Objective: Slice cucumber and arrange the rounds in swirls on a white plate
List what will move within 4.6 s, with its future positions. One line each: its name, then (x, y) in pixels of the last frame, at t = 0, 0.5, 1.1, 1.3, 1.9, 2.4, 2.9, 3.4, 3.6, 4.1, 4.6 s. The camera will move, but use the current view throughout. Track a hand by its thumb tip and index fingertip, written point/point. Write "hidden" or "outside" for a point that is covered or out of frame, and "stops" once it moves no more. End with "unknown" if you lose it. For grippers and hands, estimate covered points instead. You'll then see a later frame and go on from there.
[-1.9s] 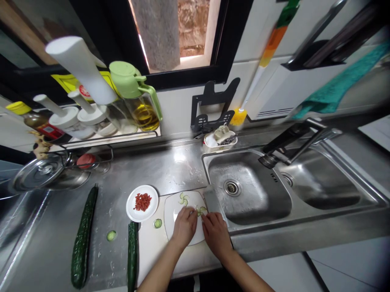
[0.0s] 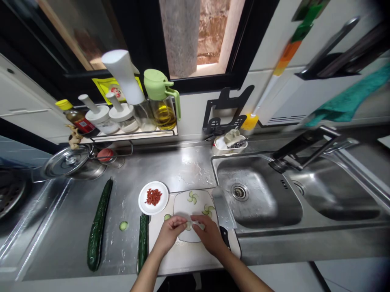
thin cucumber slice: (188, 225) (189, 225) (195, 228) stops
left hand: (187, 224)/(186, 222) (190, 218)/(192, 229) (194, 230)/(194, 223) (192, 229)/(194, 224) (192, 224)/(197, 226) (192, 223)/(197, 225) (193, 223)/(197, 226) (168, 219)/(166, 213) (166, 218)/(164, 216) (162, 218)/(164, 219) (167, 219)/(167, 219)
right hand: (195, 225)/(191, 219) (196, 227)/(195, 231) (201, 229)/(198, 232) (202, 231)/(200, 229) (202, 232)/(199, 236) (201, 235)/(198, 238) (202, 239)/(198, 238) (205, 237)/(201, 236) (205, 237)/(200, 237) (205, 237)/(201, 237) (204, 232)/(199, 234)

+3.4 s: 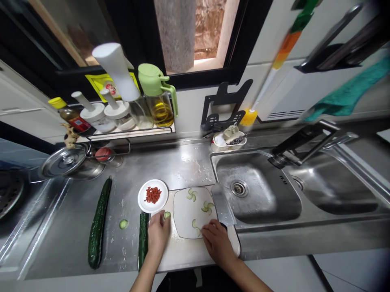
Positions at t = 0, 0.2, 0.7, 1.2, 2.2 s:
thin cucumber slice: (167, 215) (167, 215) (167, 215) (168, 216) (196, 226)
left hand: (167, 216)/(166, 211) (166, 216)/(164, 214) (162, 216)/(164, 216) (167, 216)/(167, 216) (196, 218)/(198, 224)
right hand: (205, 233)/(200, 233) (205, 234)/(200, 234) (205, 233)/(201, 234) (204, 229)/(199, 230) (202, 226)/(198, 226)

